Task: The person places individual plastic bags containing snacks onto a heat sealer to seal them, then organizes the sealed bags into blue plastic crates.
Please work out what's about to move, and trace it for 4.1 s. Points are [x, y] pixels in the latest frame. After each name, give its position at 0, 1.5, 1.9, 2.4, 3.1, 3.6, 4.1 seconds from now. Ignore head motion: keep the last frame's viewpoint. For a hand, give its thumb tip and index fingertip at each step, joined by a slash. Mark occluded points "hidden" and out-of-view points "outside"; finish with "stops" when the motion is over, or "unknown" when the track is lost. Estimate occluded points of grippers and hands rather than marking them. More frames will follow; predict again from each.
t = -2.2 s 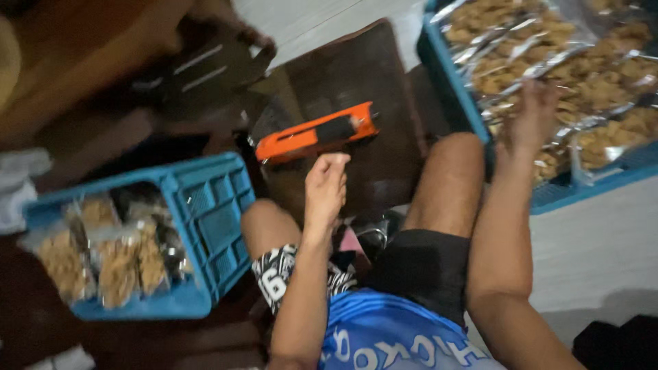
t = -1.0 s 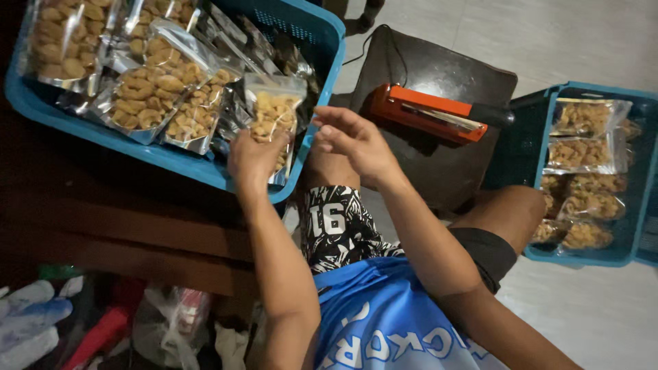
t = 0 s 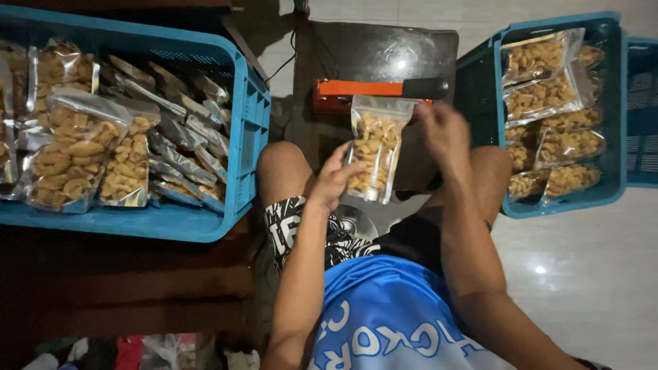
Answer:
clear foil snack bag: [376, 147] [382, 132] [381, 132] [380, 133] [381, 135] stops
left hand: [363, 162]/[361, 141] [381, 139]/[376, 128] [380, 141]/[375, 129] [378, 142]/[373, 131] [379, 142]/[374, 132] stops
right hand: [421, 106]/[425, 110] [434, 80]/[458, 67] [432, 80]/[460, 68] [431, 79]/[459, 70] [433, 81]/[451, 69] [433, 82]/[461, 68] [431, 86]/[464, 75]

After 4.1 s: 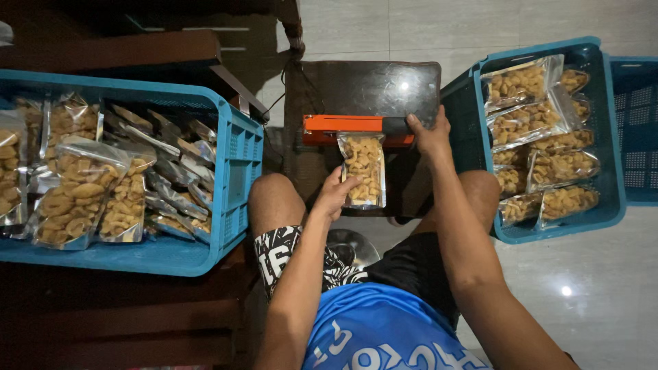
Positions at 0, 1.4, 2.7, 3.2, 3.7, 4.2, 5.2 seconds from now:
clear foil snack bag: [363, 170] [362, 169] [368, 211] [363, 197] [497, 156] [543, 160] [536, 160]
left hand: [359, 177]/[357, 167] [359, 177]/[357, 167] [362, 234]/[358, 207] [362, 230]/[355, 202] [424, 190]/[419, 172] [415, 173]/[418, 186] [138, 203]/[124, 204]
right hand: [409, 117]/[441, 105] [406, 117]/[444, 107] [388, 172]/[379, 155] [392, 158]/[403, 127] [522, 165]/[516, 154] [554, 172]/[547, 166] [264, 181]/[257, 158]

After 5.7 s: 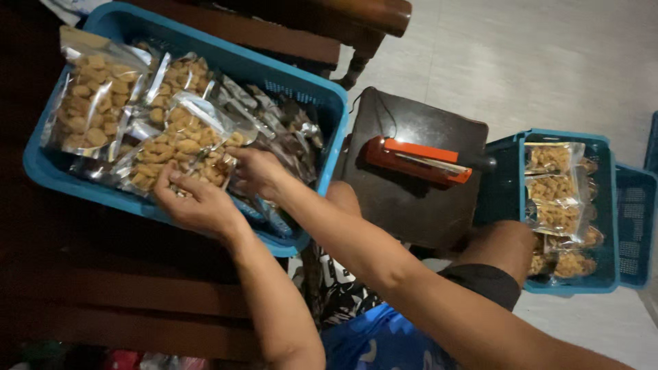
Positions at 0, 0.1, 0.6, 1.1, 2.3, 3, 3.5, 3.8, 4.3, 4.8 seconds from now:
clear foil snack bag: [216, 164] [213, 165] [225, 148] [338, 140] [366, 145] [380, 170] [403, 175] [417, 189] [424, 194] [425, 189]
left hand: [175, 174]/[171, 167] [166, 175]/[163, 169] [161, 182]/[163, 175] [280, 189]/[285, 162] [325, 212]/[308, 163] [404, 187]/[401, 164] [417, 180]/[418, 173] [430, 189]/[432, 188] [442, 188]/[438, 191] [442, 178]/[436, 179]
right hand: [229, 148]/[224, 150] [214, 156]/[209, 157] [227, 158]/[229, 150] [351, 164]/[353, 135] [388, 167]/[383, 142] [410, 176]/[397, 150] [479, 140]/[477, 126] [501, 141]/[520, 127] [486, 146]/[507, 136] [485, 143]/[502, 134]

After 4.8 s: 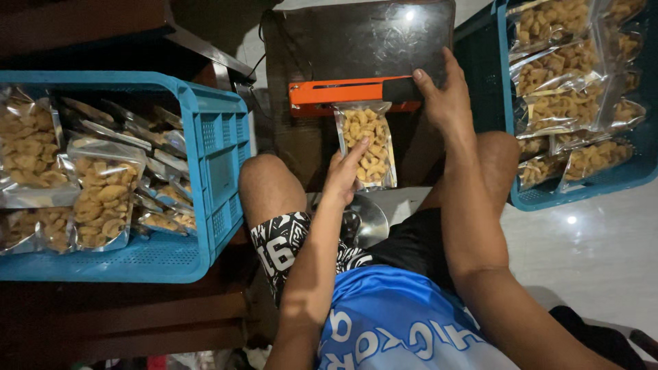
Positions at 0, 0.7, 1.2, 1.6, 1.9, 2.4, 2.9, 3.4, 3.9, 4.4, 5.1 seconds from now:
clear foil snack bag: [367, 145] [369, 149] [368, 151] [368, 152] [368, 156] [367, 160] [373, 191] [375, 195] [379, 198] [508, 174] [618, 165]
left hand: [365, 141]/[369, 137] [368, 146]/[369, 141] [368, 147]/[368, 142] [368, 148]/[369, 143] [368, 149]/[368, 144] [367, 148]/[370, 144] [373, 191]/[379, 182] [376, 198]/[379, 186] [384, 202]/[377, 185] [499, 188]/[489, 164] [515, 170]/[508, 176]
right hand: [416, 74]/[446, 48] [412, 82]/[453, 52] [411, 85]/[455, 57] [412, 86]/[456, 59] [411, 88]/[455, 61] [413, 82]/[467, 51] [422, 131]/[419, 117] [394, 151]/[386, 130] [392, 146]/[395, 136] [504, 178]/[497, 148] [601, 164]/[611, 159]

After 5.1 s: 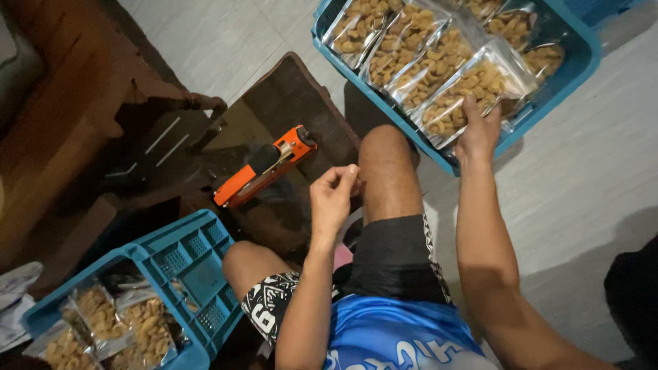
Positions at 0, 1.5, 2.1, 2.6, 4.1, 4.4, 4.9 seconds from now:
clear foil snack bag: [470, 95] [448, 104] stops
clear foil snack bag: [147, 329] [147, 329] [140, 340] [94, 359] [237, 222] [279, 218] [275, 197]
orange heat sealer with black handle: [265, 168] [265, 168] [265, 168] [265, 168] [265, 168] [265, 168] [250, 162]
left hand: [353, 168]/[358, 173] [113, 343]/[114, 340] outside outside [218, 242]/[227, 229] [249, 230]/[266, 225] [248, 204]/[263, 199]
right hand: [468, 98]/[485, 83] [113, 317]/[104, 297] [114, 323]/[103, 304] [64, 358]/[70, 350] [177, 197]/[182, 192] [199, 169]/[192, 160] [234, 132]/[231, 109]

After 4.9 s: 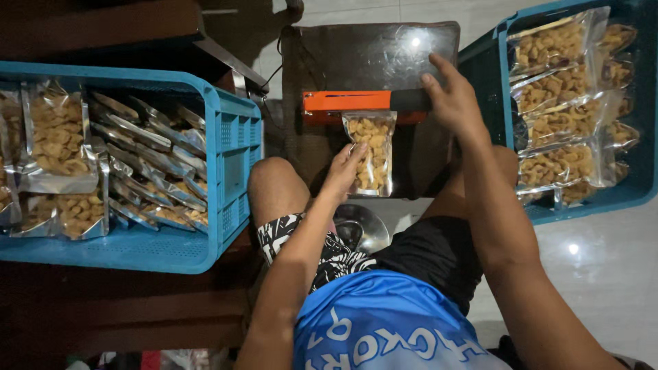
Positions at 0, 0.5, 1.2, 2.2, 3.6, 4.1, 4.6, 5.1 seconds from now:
clear foil snack bag: [370, 153] [367, 154] [368, 160] [366, 160] [378, 197] [423, 199] [612, 191] [591, 188]
left hand: [364, 147]/[369, 149] [361, 147]/[366, 148] [362, 153]/[367, 150] [360, 152]/[366, 151] [375, 201]/[376, 193] [416, 204]/[416, 187] [564, 219]/[588, 172] [560, 212]/[565, 176]
right hand: [425, 77]/[436, 54] [423, 87]/[439, 62] [420, 96]/[448, 70] [418, 97]/[450, 71] [403, 148]/[410, 139] [441, 158]/[430, 155] [638, 188]/[630, 181] [613, 190]/[625, 176]

